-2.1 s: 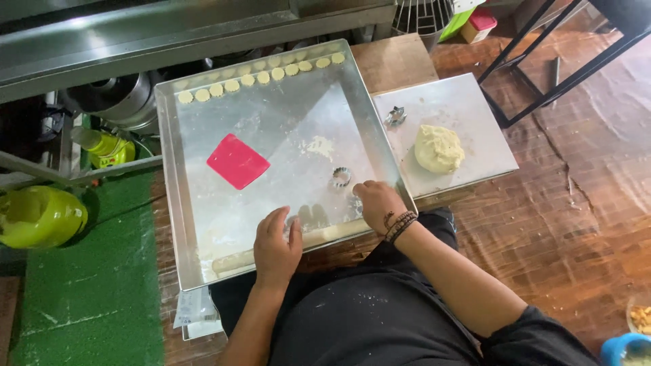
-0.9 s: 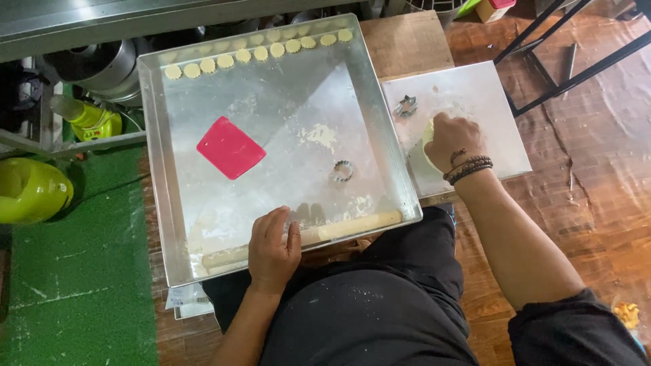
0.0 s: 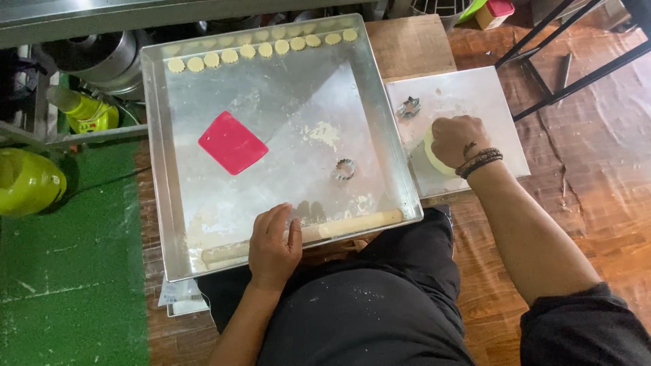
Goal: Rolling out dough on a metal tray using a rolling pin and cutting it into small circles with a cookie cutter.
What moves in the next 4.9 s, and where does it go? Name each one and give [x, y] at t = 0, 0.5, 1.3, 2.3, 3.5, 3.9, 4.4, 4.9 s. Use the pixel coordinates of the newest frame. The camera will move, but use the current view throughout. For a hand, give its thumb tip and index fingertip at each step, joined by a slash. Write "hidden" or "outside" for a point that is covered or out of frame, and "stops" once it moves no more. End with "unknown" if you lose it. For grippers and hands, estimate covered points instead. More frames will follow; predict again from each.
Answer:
small piece of dough: hidden hidden hidden [490, 127] hidden [327, 205] [308, 204] [311, 211]
left hand: [298, 220]/[292, 207] [296, 220]/[292, 208] [296, 221]/[291, 209] [292, 219]/[287, 204] [279, 192]/[317, 190] [327, 223]/[325, 191] [310, 209]/[309, 198] [311, 217]/[317, 207]
right hand: [439, 141]/[436, 136] [463, 141]/[447, 131] [458, 138]/[446, 137] [491, 130]/[491, 108] [312, 232]/[304, 218] [330, 203]/[328, 196] [325, 212]/[315, 200] [317, 217]/[316, 206]

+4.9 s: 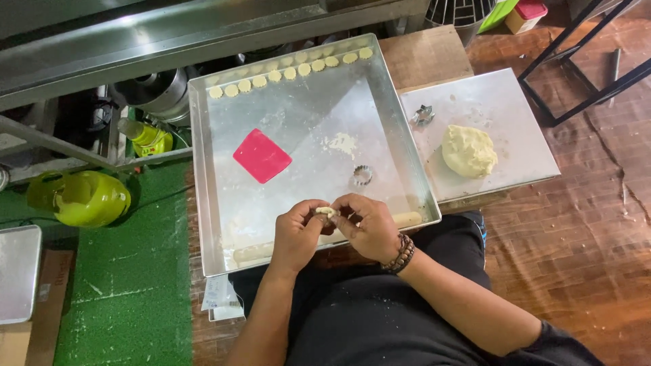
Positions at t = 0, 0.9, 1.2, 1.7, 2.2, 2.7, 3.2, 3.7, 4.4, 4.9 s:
left hand: [325, 217]/[331, 208] [338, 219]/[337, 213] [333, 222]/[325, 196] [331, 219]/[333, 211] [320, 215]/[330, 210] [335, 219]/[332, 206] [331, 215]/[330, 199] [327, 218]/[327, 211] [342, 233]/[337, 209] [337, 230]/[335, 211]

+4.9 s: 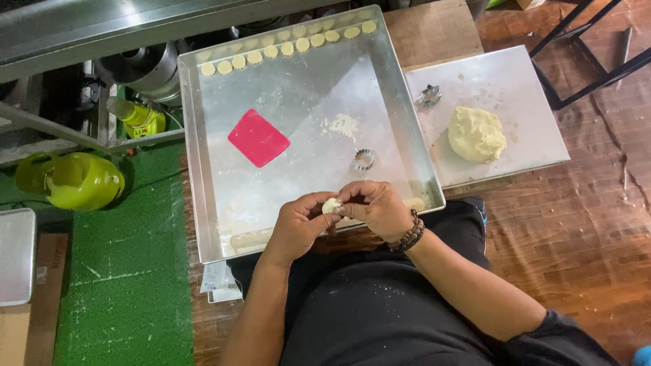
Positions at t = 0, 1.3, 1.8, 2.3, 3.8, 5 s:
left hand: [338, 217]/[336, 198] [339, 209]/[335, 187] [320, 194]/[325, 201] [333, 206]/[322, 178] [321, 204]/[336, 200] [316, 194]/[329, 204]
right hand: [333, 208]/[337, 201] [341, 196]/[338, 201] [326, 219]/[327, 197] [345, 197]/[341, 193] [333, 211]/[326, 200] [330, 209]/[333, 204]

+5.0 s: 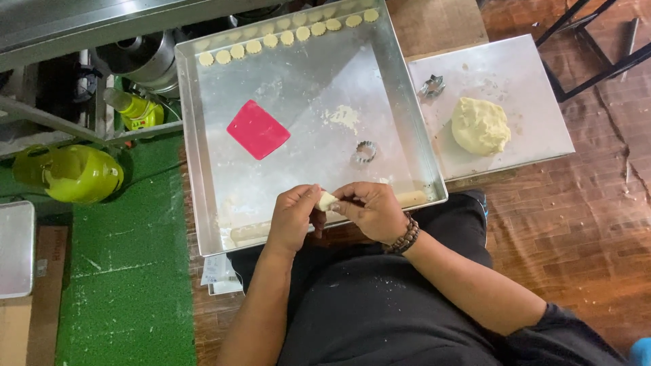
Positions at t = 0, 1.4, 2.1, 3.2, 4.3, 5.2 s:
left hand: [317, 188]/[330, 197] [336, 207]/[323, 135] [370, 248]/[367, 147] [393, 260]/[381, 159] [401, 284]/[399, 178] [405, 275]/[397, 170]
right hand: [332, 203]/[334, 197] [362, 173]/[340, 146] [363, 172]/[337, 143] [374, 151]/[341, 127] [362, 159]/[325, 140] [365, 149]/[323, 138]

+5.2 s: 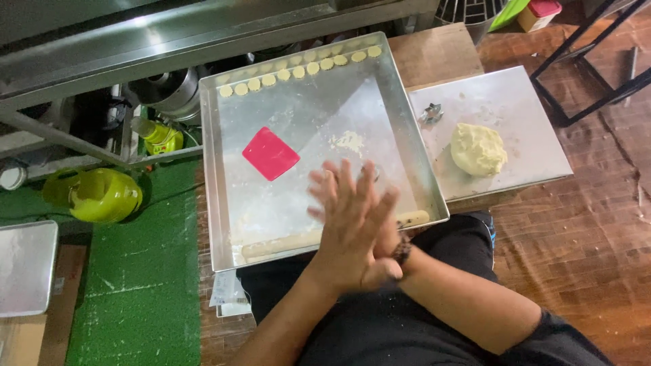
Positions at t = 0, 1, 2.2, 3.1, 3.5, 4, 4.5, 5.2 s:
left hand: [406, 283]/[397, 187] [401, 262]/[389, 183] [379, 232]/[361, 161] [388, 254]/[382, 178] [380, 237]/[370, 167] [395, 256]/[386, 183] [368, 235]/[363, 167] [373, 234]/[362, 165]
right hand: [368, 169]/[331, 160] [384, 193]/[341, 162] [426, 205]/[398, 165] [426, 206]/[395, 174] [422, 204]/[391, 177] [425, 201]/[391, 178] [422, 202]/[388, 182] [416, 199]/[381, 186]

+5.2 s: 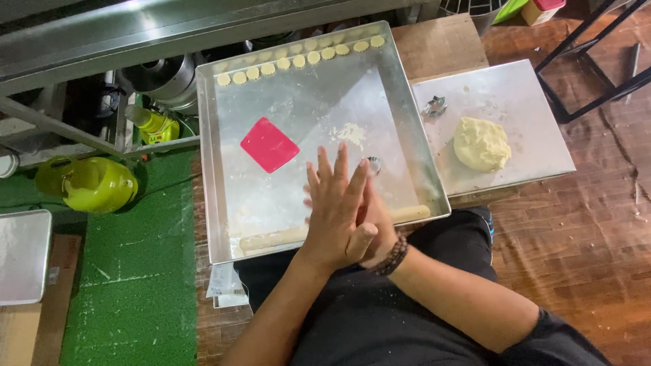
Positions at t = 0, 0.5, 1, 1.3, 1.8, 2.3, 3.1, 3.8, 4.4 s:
small piece of dough: hidden hidden hidden hidden hidden [365, 186] [348, 192] stops
round fluted metal cookie cutter: [372, 166] [372, 166] [372, 166] [372, 166] [372, 166] [374, 167] [393, 152] stops
left hand: [378, 232]/[367, 161] [399, 255]/[393, 177] [379, 232]/[364, 161] [378, 220]/[365, 159] [327, 194]/[310, 146] [296, 186]/[281, 166] [292, 162]/[274, 145] [326, 230]/[326, 225] [317, 239]/[324, 220]
right hand: [419, 195]/[383, 181] [414, 194]/[379, 183] [370, 177]/[324, 168] [367, 175]/[322, 169] [338, 198]/[305, 205] [356, 191]/[352, 173] [347, 198]/[341, 186] [357, 224]/[361, 217] [354, 221]/[359, 213]

